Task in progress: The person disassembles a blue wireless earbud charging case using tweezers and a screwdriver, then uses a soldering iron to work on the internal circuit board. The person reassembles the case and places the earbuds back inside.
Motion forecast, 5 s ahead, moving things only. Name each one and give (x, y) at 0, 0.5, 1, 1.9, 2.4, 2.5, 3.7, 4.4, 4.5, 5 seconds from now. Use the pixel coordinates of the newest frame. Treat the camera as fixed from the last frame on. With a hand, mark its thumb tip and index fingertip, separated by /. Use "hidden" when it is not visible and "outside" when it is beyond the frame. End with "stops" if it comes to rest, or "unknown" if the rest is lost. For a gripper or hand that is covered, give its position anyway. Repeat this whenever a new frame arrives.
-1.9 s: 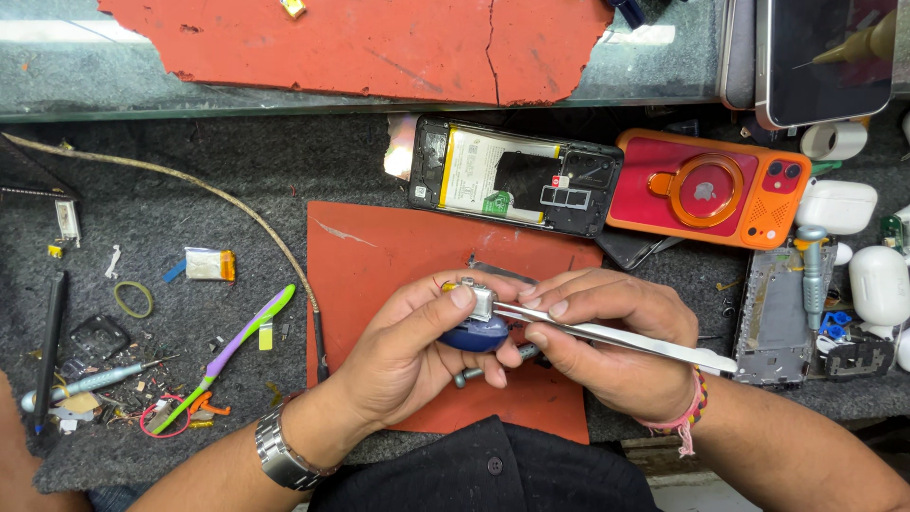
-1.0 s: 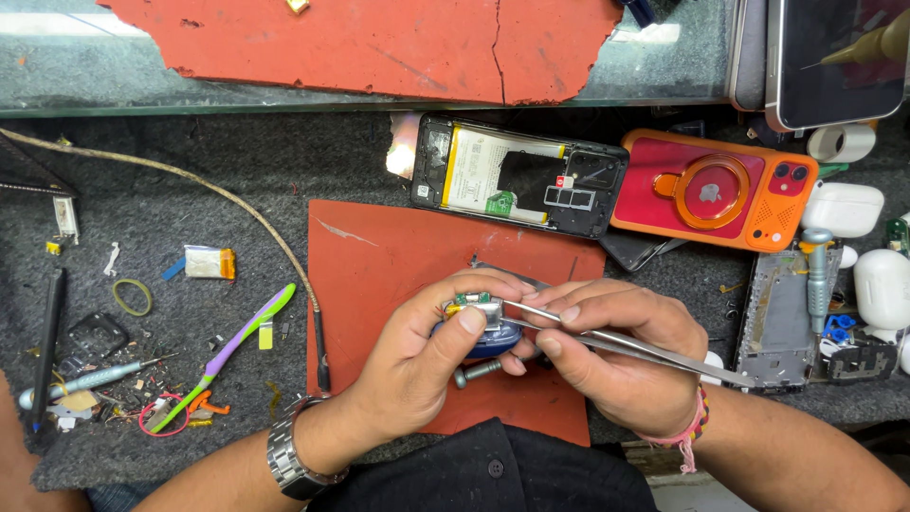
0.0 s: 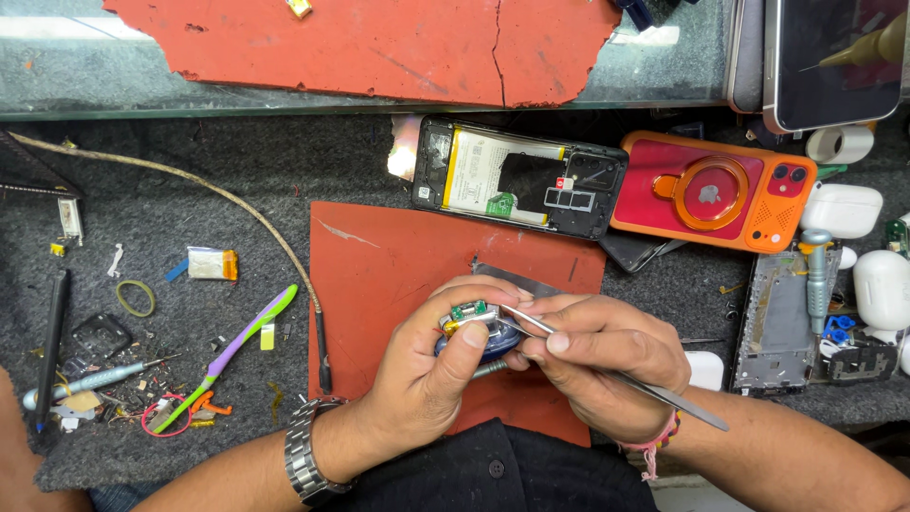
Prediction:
blue earbud charging case body with circuit board: (479, 330) (477, 328) (485, 331) (480, 328) (476, 324) (479, 322) (488, 281) (487, 278) (483, 287) (483, 299)
metal tweezers: (614, 370) (604, 375) (633, 341) (615, 351) (612, 354) (622, 344) (571, 380) (557, 336) (572, 326) (597, 300)
small silver battery with yellow tape: (471, 319) (468, 316) (478, 318) (476, 309) (473, 305) (475, 303) (470, 333) (506, 316) (518, 299) (537, 276)
left hand: (475, 330)/(512, 304) (467, 328)/(508, 301) (474, 324)/(520, 304) (476, 307)/(517, 303) (470, 301)/(513, 298) (471, 301)/(513, 295) (455, 303)/(486, 227) (463, 327)/(472, 220) (472, 326)/(476, 220) (505, 315)/(498, 289)
right hand: (532, 352)/(556, 337) (530, 358)/(539, 347) (564, 330)/(592, 294) (544, 335)/(567, 333) (541, 345)/(562, 341) (548, 335)/(566, 321) (509, 365)/(500, 346) (495, 331)/(504, 292) (514, 314)/(516, 292) (530, 288)/(540, 271)

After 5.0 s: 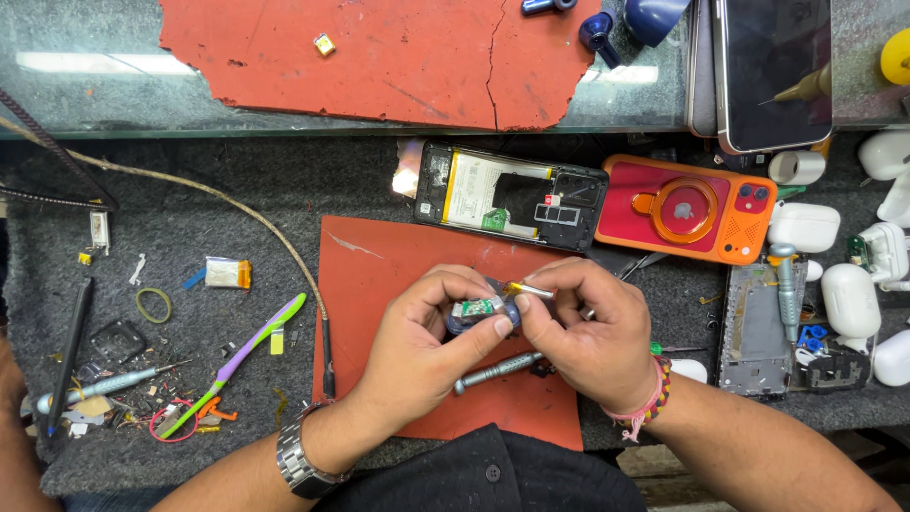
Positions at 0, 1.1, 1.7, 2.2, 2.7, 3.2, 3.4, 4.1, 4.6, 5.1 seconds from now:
blue earbud charging case body with circuit board: (479, 313) (479, 307) (470, 309) (474, 328) (477, 332) (481, 316) (485, 310) (498, 300) (506, 303) (509, 303)
metal tweezers: (587, 313) (586, 288) (573, 288) (586, 316) (611, 369) (647, 356) (674, 360) (685, 233) (219, 12) outside
small silver battery with yellow tape: (530, 290) (531, 281) (516, 308) (518, 337) (521, 357) (537, 358) (551, 366) (586, 256) (233, 139) (170, 112)
left hand: (500, 327)/(494, 303) (498, 317)/(503, 291) (495, 317)/(491, 295) (497, 339)/(496, 313) (500, 346)/(499, 321) (507, 325)/(504, 306) (508, 315)/(508, 297) (521, 310)/(517, 294) (524, 322)/(527, 305) (530, 319)/(533, 302)
right hand: (524, 303)/(533, 286) (527, 291)/(532, 278) (524, 314)/(526, 304) (523, 354)/(519, 324) (532, 387)/(548, 382) (563, 381)/(579, 381) (586, 386)/(601, 387) (606, 260)/(629, 236) (223, 108)/(243, 86) (239, 81)/(258, 58)

